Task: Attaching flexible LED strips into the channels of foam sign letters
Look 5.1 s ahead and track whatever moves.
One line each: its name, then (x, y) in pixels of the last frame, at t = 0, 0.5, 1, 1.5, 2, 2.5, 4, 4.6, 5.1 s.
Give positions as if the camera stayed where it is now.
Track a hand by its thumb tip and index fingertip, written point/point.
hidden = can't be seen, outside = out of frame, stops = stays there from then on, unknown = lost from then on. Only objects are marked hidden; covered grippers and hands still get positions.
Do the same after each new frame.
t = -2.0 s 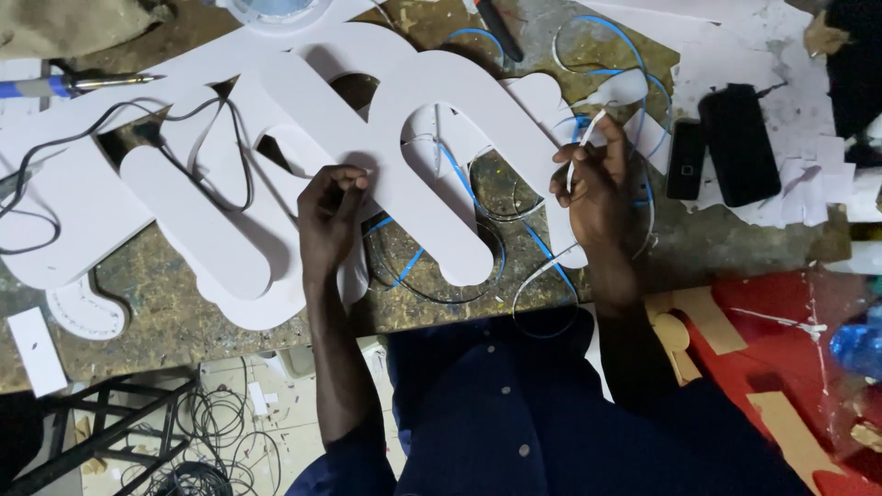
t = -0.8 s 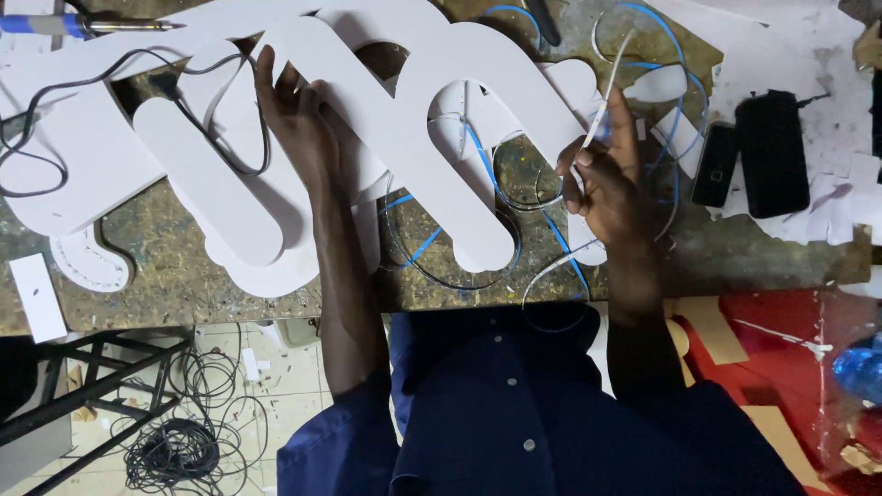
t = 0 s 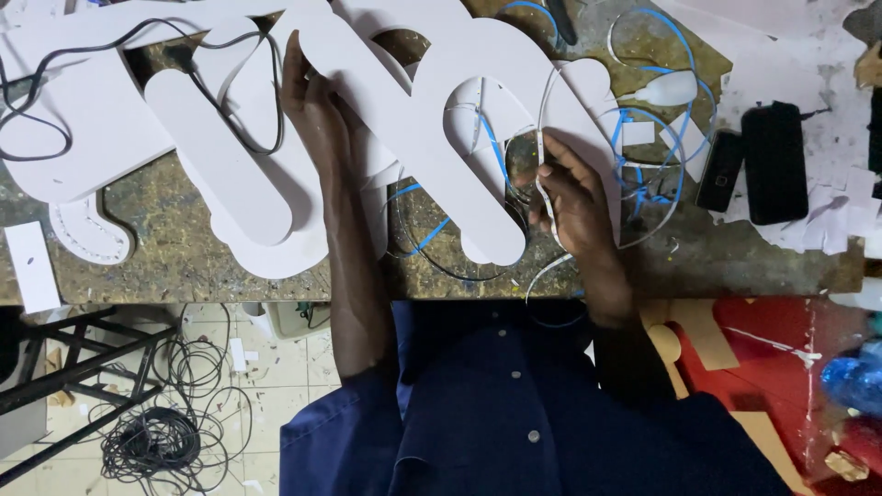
white foam letter h: (419, 110) (424, 109) (415, 96) (415, 97) (416, 70) (408, 70) (402, 79) stops
white flexible LED strip: (542, 165) (507, 155) (513, 190) (502, 187) (506, 177) (459, 213) (419, 174) (407, 178) (406, 176)
left hand: (329, 82)/(297, 30) (328, 81)/(302, 32) (320, 75)/(272, 35) (433, 222)/(426, 220) (421, 190)/(407, 167) (382, 186)/(372, 169) (404, 209)/(412, 214) (404, 212)/(397, 216) (398, 205)/(395, 217)
right hand: (541, 169)/(541, 134) (508, 157)/(498, 112) (516, 199)/(502, 160) (504, 198)/(496, 159) (505, 188)/(490, 155) (490, 219)/(467, 223) (418, 191)/(411, 173) (405, 195)/(409, 184) (413, 183)/(412, 174)

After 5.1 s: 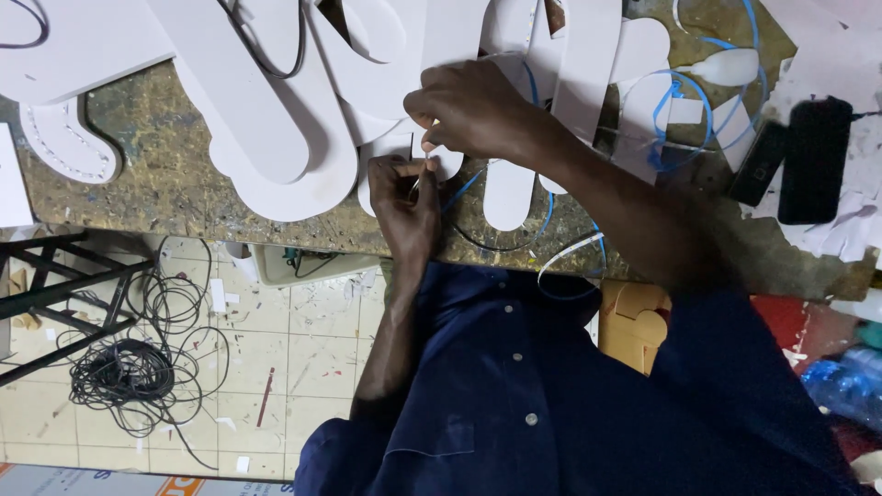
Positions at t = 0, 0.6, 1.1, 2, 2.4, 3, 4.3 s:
white foam letter h: (460, 12) (460, 15) (462, 11) (458, 10) (462, 7) outside outside
white flexible LED strip: (436, 127) (434, 129) (430, 123) (431, 116) (433, 112) (479, 94) (476, 92)
left hand: (427, 159)/(421, 172) (426, 158)/(422, 177) (426, 159)/(416, 175) (427, 157)/(419, 143) (431, 154)/(435, 133) (441, 154)/(439, 129) (436, 150)/(436, 119)
right hand: (438, 136)/(440, 126) (434, 140)/(435, 130) (431, 138)/(433, 127) (422, 137)/(434, 125) (422, 140)/(432, 121) (507, 75)/(486, 62) outside

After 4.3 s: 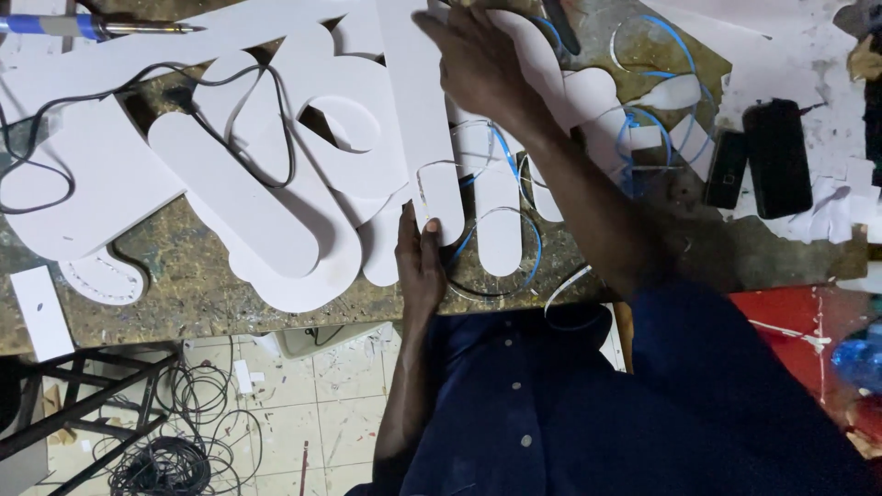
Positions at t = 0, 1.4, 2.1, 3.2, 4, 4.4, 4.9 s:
white flexible LED strip: (455, 163) (461, 165) (466, 132) (454, 132) (447, 203) stops
right hand: (456, 56)/(415, 15) (578, 142)/(554, 112) (569, 203)/(549, 182) (478, 133)/(442, 116) (484, 221)/(450, 216) (483, 221)/(451, 216) (484, 230)/(454, 230)

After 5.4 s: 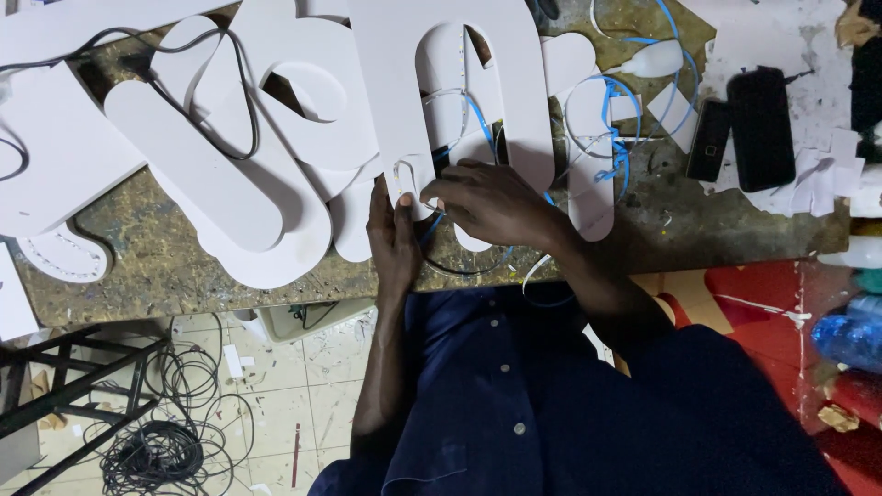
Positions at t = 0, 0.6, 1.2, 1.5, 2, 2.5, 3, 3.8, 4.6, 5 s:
white flexible LED strip: (412, 174) (415, 119) (423, 128) (421, 127) (433, 123) stops
right hand: (448, 202)/(428, 202) (426, 160)/(420, 117) (427, 145)/(419, 121) (425, 148)/(414, 124) (458, 131)/(455, 103) (459, 144)/(457, 144) (458, 154)/(457, 153) stops

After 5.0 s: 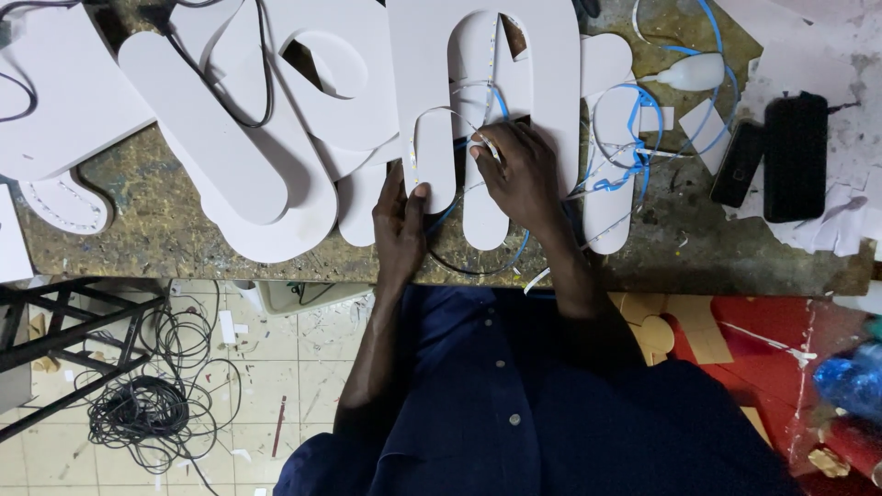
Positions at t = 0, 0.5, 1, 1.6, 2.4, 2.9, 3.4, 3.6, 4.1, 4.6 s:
left hand: (423, 182)/(411, 148) (414, 180)/(409, 146) (414, 185)/(416, 158) (412, 182)/(415, 154) (411, 181)/(408, 152) (411, 181)/(409, 151) (405, 185)/(403, 155) (409, 185)/(405, 155) (412, 186)/(405, 156) (431, 196)/(421, 163)
right hand: (473, 146)/(474, 138) (473, 145)/(473, 136) (446, 131)/(437, 91) (455, 110)/(444, 72) (444, 117)/(440, 75) (442, 122)/(440, 78) (442, 128)/(436, 83) (441, 130)/(437, 86) (443, 129)/(437, 87) (451, 132)/(443, 93)

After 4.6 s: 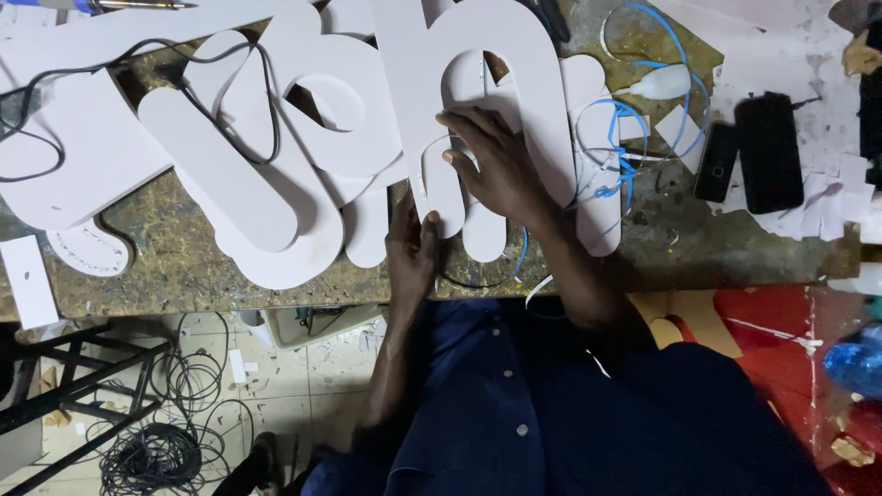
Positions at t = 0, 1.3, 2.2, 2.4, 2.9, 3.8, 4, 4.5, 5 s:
left hand: (432, 214)/(421, 184) (384, 72)/(416, 48) (326, 26)/outside (338, 67)/outside (374, 171)/(396, 104) (425, 276)/(425, 207) (425, 287)/(431, 220) (460, 285)/(462, 229) (480, 257)/(462, 210)

